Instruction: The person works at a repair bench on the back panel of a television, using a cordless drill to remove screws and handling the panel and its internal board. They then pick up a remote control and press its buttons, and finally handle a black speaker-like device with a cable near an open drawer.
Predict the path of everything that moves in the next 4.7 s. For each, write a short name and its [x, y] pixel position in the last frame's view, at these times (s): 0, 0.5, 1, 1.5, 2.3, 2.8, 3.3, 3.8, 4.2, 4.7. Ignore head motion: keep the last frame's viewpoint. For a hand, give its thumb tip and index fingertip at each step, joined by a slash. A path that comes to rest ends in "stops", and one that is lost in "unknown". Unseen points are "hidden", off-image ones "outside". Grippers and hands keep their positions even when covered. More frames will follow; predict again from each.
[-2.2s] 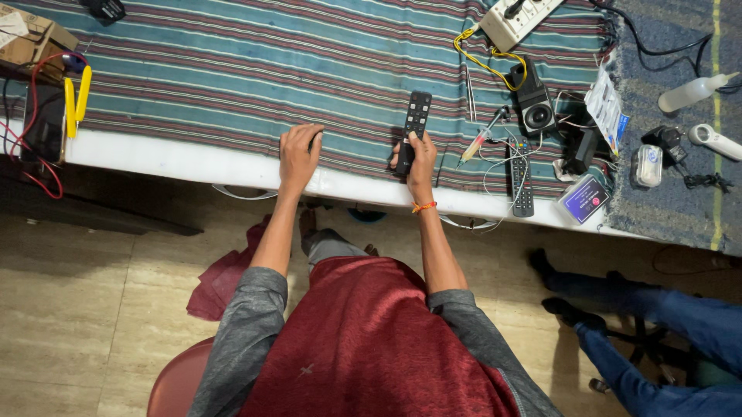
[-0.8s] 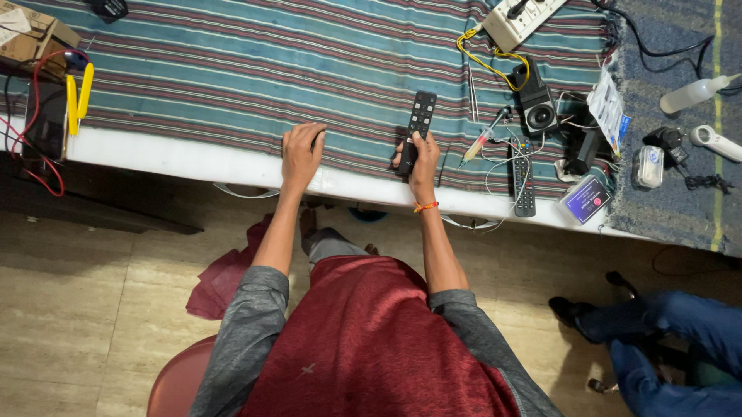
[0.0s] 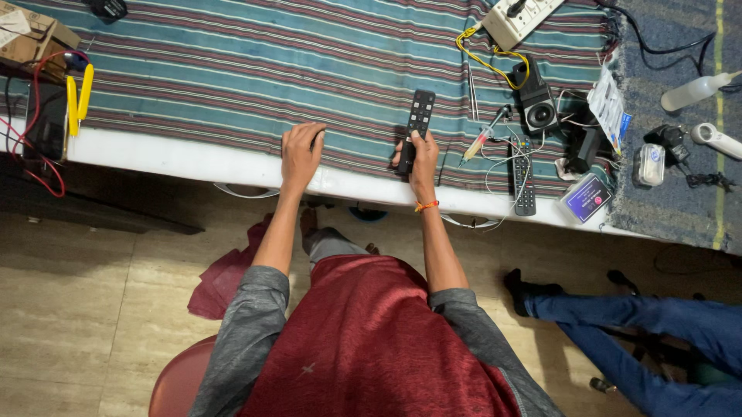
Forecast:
long black remote with coloured buttons: [523, 177] [523, 177] [523, 177] [523, 177] [523, 177] [519, 180] [541, 176] [524, 164] [459, 143] [405, 149]
right hand: [415, 126]/[406, 128] [411, 126]/[404, 127] [411, 130]/[426, 120] [404, 130]/[421, 111] [561, 179]/[575, 176] [495, 177]/[532, 174] [518, 178]/[555, 168] [506, 168]/[529, 141] [456, 148]/[463, 131] [420, 137]/[398, 123]

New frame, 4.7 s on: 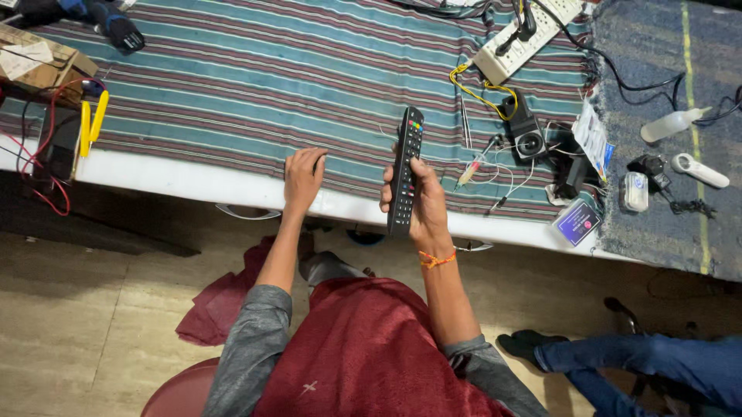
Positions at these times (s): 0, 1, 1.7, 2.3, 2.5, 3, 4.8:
long black remote with coloured buttons: [406, 170] [406, 186] [404, 187] [428, 205] [472, 215] [423, 210] [515, 218]
yellow-handled screwdriver and metal tweezers bunch: [474, 160] [474, 160] [474, 160] [474, 160] [474, 160] [474, 160] [465, 110]
left hand: [326, 154]/[328, 145] [326, 156]/[327, 148] [328, 154]/[328, 144] [327, 155]/[328, 145] [328, 155]/[328, 145] [327, 155]/[328, 144] [249, 202]/[243, 209]
right hand: [418, 161]/[398, 148] [425, 165]/[398, 160] [421, 166]/[401, 159] [437, 184]/[433, 175] [480, 196]/[476, 189] [424, 194]/[422, 184] [448, 106]/[464, 95]

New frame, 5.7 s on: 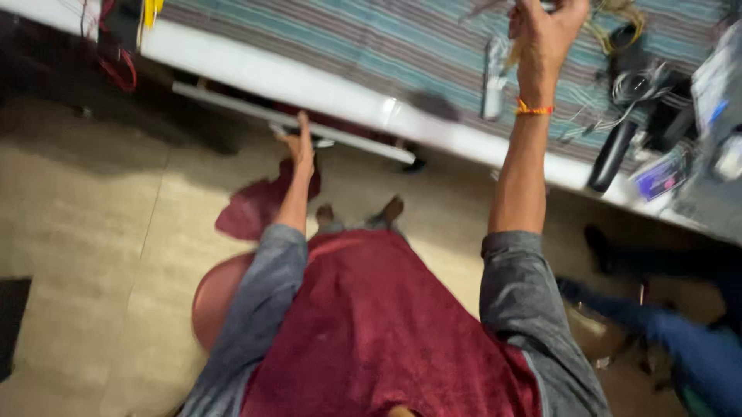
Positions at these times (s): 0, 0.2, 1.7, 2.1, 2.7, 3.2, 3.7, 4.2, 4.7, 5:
yellow-handled screwdriver and metal tweezers bunch: [510, 29] [397, 83] hidden hidden hidden hidden hidden hidden hidden hidden
wooden drawer with grey front and pink lining: [292, 120] [286, 136] [279, 157] stops
black speaker with round cone and white cable: [630, 67] [630, 67] hidden hidden [630, 95] [465, 59] outside outside outside [414, 25]
left hand: [295, 98]/[262, 119] [291, 139]/[261, 144] [310, 157]/[290, 140] [323, 182]/[321, 179] [387, 173]/[387, 161] [439, 33]/outside outside unknown
right hand: outside [394, 71]/[402, 75] unknown

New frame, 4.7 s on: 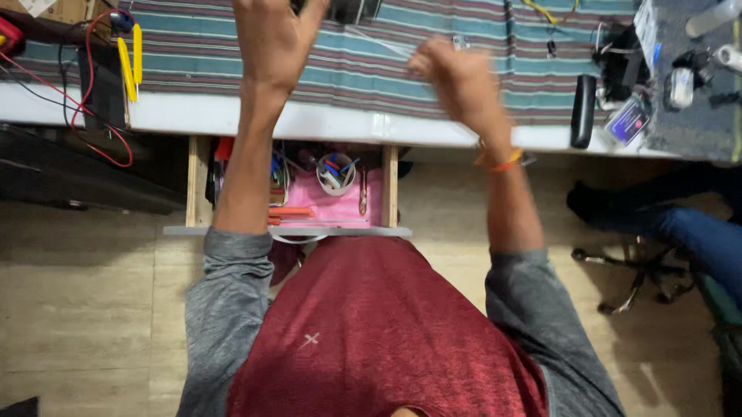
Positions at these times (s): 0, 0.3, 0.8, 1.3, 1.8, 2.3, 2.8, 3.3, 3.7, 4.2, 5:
black speaker with round cone and white cable: [342, 7] [397, 34] [368, 81] [375, 93] [375, 97] [383, 110] [403, 110] [410, 92] [395, 91] [399, 96] [354, 74]
black box-shaped speaker with white cable: [621, 70] [621, 70] [621, 70] [621, 70] [621, 70] hidden hidden hidden hidden [629, 53] [400, 79]
left hand: outside [337, 19]/[347, 14] [365, 77]/[361, 55] [381, 99]/[369, 71] [382, 103]/[362, 70] [380, 114]/[376, 89] [396, 105]/[389, 84] [407, 87]/[397, 64] [394, 88]/[391, 87] [399, 92]/[401, 98] [372, 87]/[345, 70]
right hand: [423, 58]/[418, 52] [418, 52]/[410, 46] [404, 71]/[401, 69] [397, 82]/[403, 73] [395, 95]/[397, 88] [396, 118]/[400, 116] [410, 120]/[413, 115] [414, 103]/[419, 106] unknown

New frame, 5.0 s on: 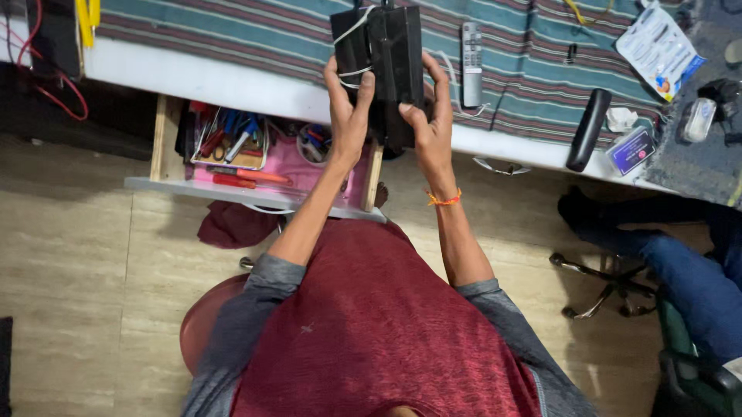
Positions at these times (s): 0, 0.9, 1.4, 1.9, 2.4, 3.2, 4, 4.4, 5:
black speaker with round cone and white cable: [354, 58] [341, 82] [362, 82] [380, 123] [384, 123] [362, 128] [376, 151] [365, 96] [358, 70]
black box-shaped speaker with white cable: [398, 75] [378, 99] [386, 114] [353, 129] [335, 142] [317, 138] [327, 129] [307, 103] [310, 100]
left hand: [369, 76]/[345, 51] [379, 126]/[331, 65] [387, 121]/[336, 53] [338, 108]/[338, 64] [301, 99]/[337, 56] [280, 95]/[316, 44] [277, 91]/[316, 62] [252, 68]/[293, 48] [245, 89]/[274, 42]
right hand: [408, 112]/[427, 57] [416, 107]/[406, 75] [394, 140]/[401, 86] [351, 149]/[379, 80] [404, 80]/[407, 33] [359, 86]/[361, 67] [356, 94]/[353, 83] [404, 75]/[402, 72] [388, 83]/[392, 82]

